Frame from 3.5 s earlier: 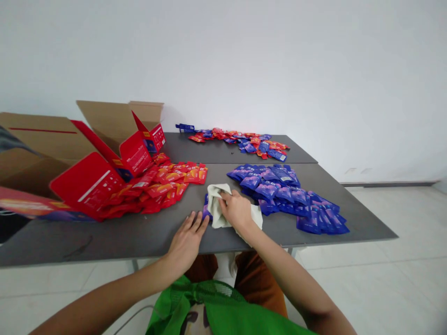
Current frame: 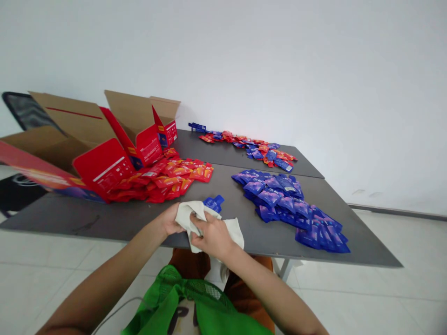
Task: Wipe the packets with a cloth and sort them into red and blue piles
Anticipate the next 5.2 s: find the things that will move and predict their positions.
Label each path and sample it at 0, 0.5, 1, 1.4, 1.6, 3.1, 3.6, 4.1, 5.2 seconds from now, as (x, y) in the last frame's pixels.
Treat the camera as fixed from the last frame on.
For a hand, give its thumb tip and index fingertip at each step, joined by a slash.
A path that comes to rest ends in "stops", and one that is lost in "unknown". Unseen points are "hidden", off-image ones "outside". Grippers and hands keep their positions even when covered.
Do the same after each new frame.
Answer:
white cloth: (203, 221) (235, 220) (238, 223) (247, 237) (251, 238) hidden (236, 215) (240, 219) (214, 215)
blue packet: (210, 207) (196, 200) (268, 173) hidden hidden hidden hidden hidden hidden
blue packet: hidden hidden hidden hidden hidden hidden (245, 143) (222, 167) (196, 221)
left hand: (196, 205)/(202, 207) (191, 199)/(196, 198) (261, 175)/(262, 170) (300, 197)/(293, 193) (301, 200)/(288, 197) unknown
right hand: (196, 228)/(192, 210) (221, 217)/(222, 213) (225, 218)/(226, 214) (226, 222)/(227, 218) (226, 224)/(228, 220) unknown

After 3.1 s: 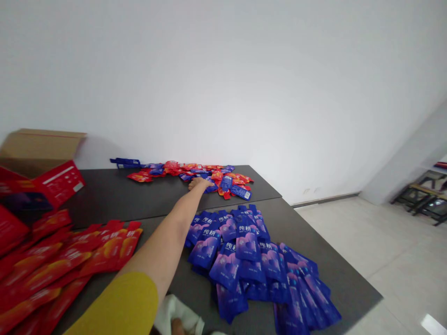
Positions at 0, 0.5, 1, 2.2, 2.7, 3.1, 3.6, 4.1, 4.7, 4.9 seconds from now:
white cloth: hidden (177, 328) outside outside outside outside outside outside outside outside
blue packet: hidden (190, 177) (143, 238) outside outside outside outside outside outside outside

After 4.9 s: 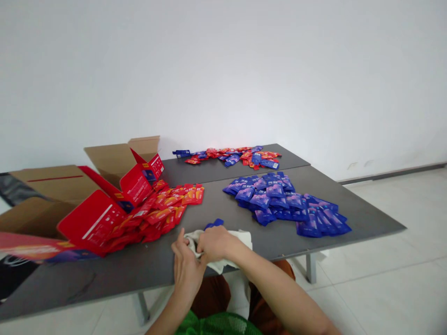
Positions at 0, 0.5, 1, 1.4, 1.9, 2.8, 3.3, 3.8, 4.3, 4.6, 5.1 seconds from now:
white cloth: (220, 249) (206, 241) (250, 241) (239, 243) (243, 242) (244, 242) (245, 240) (247, 238) (248, 237) (238, 238) (217, 227)
blue packet: (213, 227) (211, 226) (198, 236) (194, 192) (252, 179) hidden hidden hidden hidden hidden hidden
blue packet: (232, 160) (232, 160) (232, 160) (232, 160) (232, 160) (232, 160) (235, 157) (216, 146) (208, 207) (207, 231) (212, 244)
left hand: (206, 248)/(182, 227) (210, 248)/(182, 228) (190, 245)/(194, 239) (184, 195)/(185, 192) (251, 181)/(247, 176) (222, 165)/(222, 167) (234, 158)/(229, 162) (205, 141)/(204, 143) (218, 191)/(216, 193) (215, 214)/(209, 207) (209, 256)/(209, 240)
right hand: (205, 257)/(204, 252) (206, 257)/(205, 251) (240, 241)/(236, 244) (228, 243)/(224, 245) (233, 249)/(232, 245) (235, 250)/(230, 245) unknown

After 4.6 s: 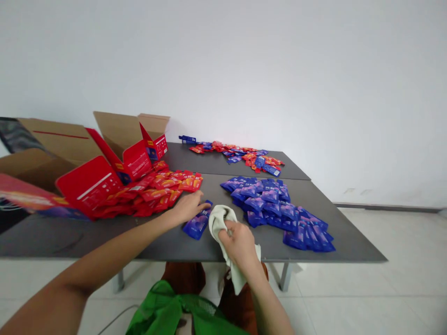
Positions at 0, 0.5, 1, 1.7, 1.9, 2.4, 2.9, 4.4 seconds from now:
white cloth: (227, 234) (208, 219) (206, 217) (211, 212) (204, 226) (205, 224) (210, 219) (203, 228)
blue packet: (198, 221) (200, 235) (196, 232) (199, 226) (195, 232) (192, 233) (198, 228) (203, 210)
left hand: (208, 206)/(204, 199) (195, 245)/(198, 230) (189, 243)/(194, 234) (191, 240)/(193, 231) (190, 242)/(193, 232) (190, 242)/(193, 231) (190, 237)/(193, 230) (190, 214)/(192, 216)
right hand: (224, 230)/(221, 235) (202, 216)/(202, 217) (193, 217)/(198, 215) (199, 219)/(203, 217) (198, 227)/(200, 222) (200, 226)/(201, 222) (202, 218)/(203, 218) (196, 233)/(195, 233)

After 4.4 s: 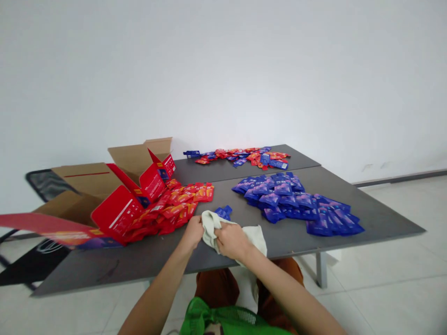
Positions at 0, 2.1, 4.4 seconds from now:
white cloth: (225, 233) (234, 241) hidden
right hand: (220, 238)/(219, 239) (231, 241)/(232, 240) unknown

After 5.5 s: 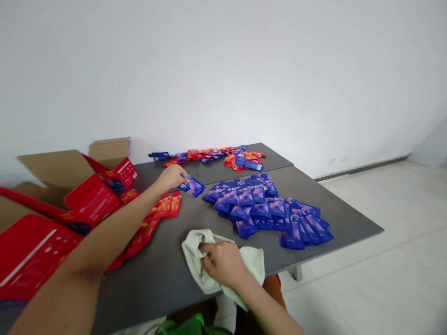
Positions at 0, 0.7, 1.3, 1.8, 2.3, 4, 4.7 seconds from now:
white cloth: (210, 259) (206, 258) (204, 244) (199, 245) (197, 241) (192, 265) (203, 268)
blue packet: hidden (184, 261) (182, 250) (182, 251) (181, 253) (198, 236) (197, 237)
right hand: (207, 257)/(201, 253) (202, 253)/(195, 246) (189, 241)/(194, 230) (180, 239)/(188, 228) (180, 243)/(183, 231) (189, 264)/(183, 267) (197, 263)/(193, 262)

